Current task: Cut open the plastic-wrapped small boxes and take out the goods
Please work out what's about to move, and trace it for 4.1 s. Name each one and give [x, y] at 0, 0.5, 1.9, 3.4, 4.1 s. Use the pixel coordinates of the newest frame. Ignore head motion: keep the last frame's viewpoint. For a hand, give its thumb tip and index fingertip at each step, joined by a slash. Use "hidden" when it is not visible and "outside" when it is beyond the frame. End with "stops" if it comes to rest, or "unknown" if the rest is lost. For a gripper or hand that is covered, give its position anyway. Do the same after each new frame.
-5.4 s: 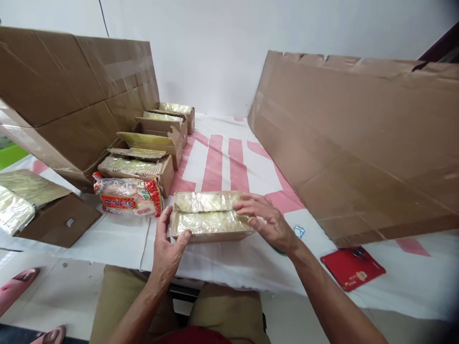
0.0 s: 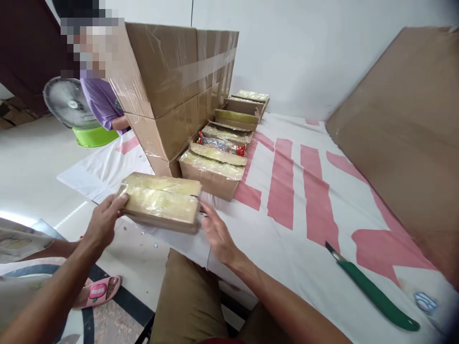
small cardboard box with yellow tape: [161, 202] [273, 257] [266, 253] [293, 269] [293, 276]
green utility knife: [372, 290] [372, 290] [273, 238] [434, 330] [434, 330]
left hand: [136, 199]/[132, 208] [230, 254]/[218, 236] [232, 242]/[237, 214] [233, 255]/[220, 232] [238, 273]/[226, 271]
right hand: [200, 219]/[194, 201] [359, 312]/[319, 268] [284, 247]/[280, 246] [355, 299]/[345, 280] [294, 267]/[280, 236]

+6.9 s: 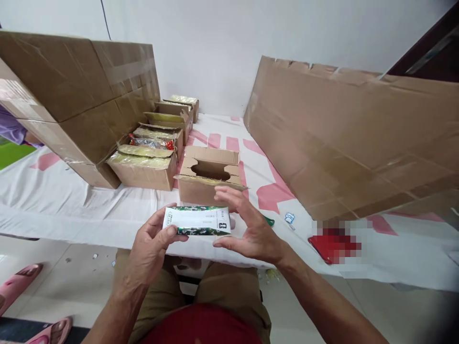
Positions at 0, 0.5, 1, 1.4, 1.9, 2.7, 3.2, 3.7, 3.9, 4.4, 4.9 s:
small cardboard box with yellow tape: [209, 175] [209, 175] [209, 175] [209, 175] [209, 175] [209, 175] [209, 175] [209, 175] [223, 174] [213, 194] [204, 204]
green and white drink carton: [197, 221] [179, 194] [119, 178] [142, 202] [140, 188] stops
left hand: [178, 223]/[175, 206] [156, 203]/[143, 173] [104, 196]/[86, 159] [133, 206]/[131, 195] [131, 195]/[128, 183] [150, 201]/[150, 202] [154, 219]/[150, 213] [169, 207]/[158, 195] [187, 191]/[168, 174] [178, 204]/[164, 194] [176, 210]/[163, 198]
right hand: [211, 239]/[214, 193] [208, 205]/[205, 177] [168, 188]/[153, 161] [163, 207]/[156, 193] [161, 196]/[153, 185] [193, 228]/[191, 232] [293, 218]/[288, 218] [289, 210]/[284, 206] [245, 204]/[251, 176] [247, 203]/[242, 179] [233, 232]/[231, 199]

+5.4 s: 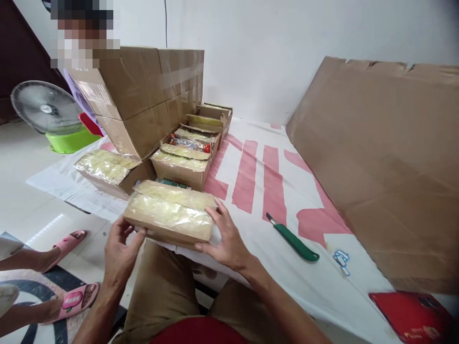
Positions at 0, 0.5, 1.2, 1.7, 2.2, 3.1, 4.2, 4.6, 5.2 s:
small cardboard box with yellow tape: [171, 213] [158, 195] [178, 178] [187, 163] [183, 165] stops
small cardboard box with yellow tape: [113, 173] [113, 173] [113, 173] [113, 173] [113, 173] [237, 226] [244, 230] stops
green utility knife: [294, 240] [294, 240] [294, 240] [294, 240] [294, 240] [294, 240] [260, 219] [239, 213] [238, 214]
left hand: [144, 224]/[133, 212] [169, 224]/[144, 210] [188, 202]/[165, 190] [191, 186]/[176, 171] [93, 170]/[79, 163] [202, 230]/[195, 220] [213, 221]/[220, 202] stops
right hand: [195, 245]/[203, 205] [176, 226]/[196, 188] [195, 199]/[207, 172] [200, 178]/[209, 161] [171, 199]/[169, 189] [266, 250]/[266, 229] [271, 223]/[255, 216] [247, 216]/[241, 217] [250, 216]/[259, 224]

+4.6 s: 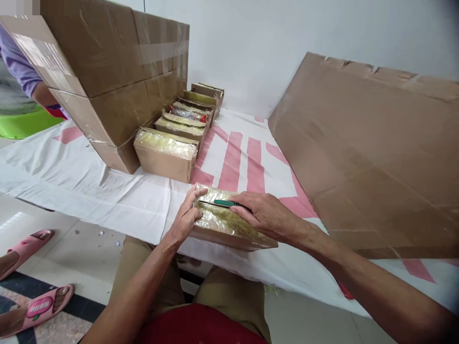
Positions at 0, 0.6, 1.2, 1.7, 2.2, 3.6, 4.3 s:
small cardboard box with yellow tape: [228, 219] [231, 222] [235, 222] [239, 224] [243, 221] [224, 212] [224, 203]
green utility knife: [226, 204] [227, 204] [260, 214] [348, 227] hidden hidden hidden
red food pouch: hidden hidden hidden hidden hidden [221, 206] [233, 196]
left hand: [199, 214]/[206, 192] [197, 214]/[205, 193] [203, 215]/[209, 195] [202, 214]/[209, 194] [207, 218]/[200, 202] [195, 223]/[191, 222] [210, 218]/[200, 208]
right hand: [234, 206]/[227, 207] [237, 205]/[245, 213] [271, 216]/[282, 229] [347, 223]/[330, 221] [281, 229]/[276, 222] [236, 202]/[234, 195] [246, 194]/[244, 199]

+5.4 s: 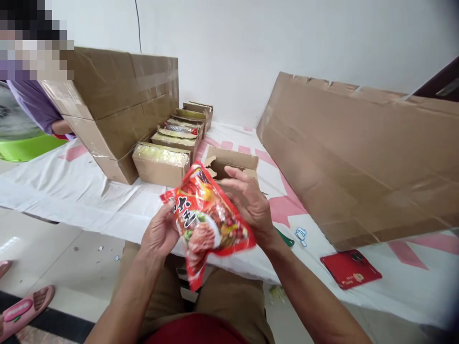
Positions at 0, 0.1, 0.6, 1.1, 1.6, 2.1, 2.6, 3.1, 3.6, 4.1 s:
small cardboard box with yellow tape: [233, 168] [233, 168] [233, 168] [233, 168] [233, 168] [233, 168] [233, 168] [233, 168] [244, 183] [225, 213]
red food pouch: [207, 222] [191, 194] [191, 141] [206, 80] [160, 176] [162, 179] stops
left hand: [177, 196]/[186, 194] [165, 189]/[169, 182] [157, 164]/[151, 157] [156, 109]/[147, 109] [140, 186]/[132, 186] [143, 185]/[142, 186] [147, 190]/[141, 179] [186, 203]/[186, 193] [213, 193]/[203, 185] [187, 224]/[177, 207]
right hand: [226, 195]/[219, 186] [234, 198]/[224, 183] [219, 175]/[226, 162] [241, 127]/[240, 119] [183, 187]/[186, 177] [176, 191]/[180, 191] [177, 193]/[179, 190] [243, 215]/[237, 215] [249, 207]/[253, 197] [272, 207]/[264, 188]

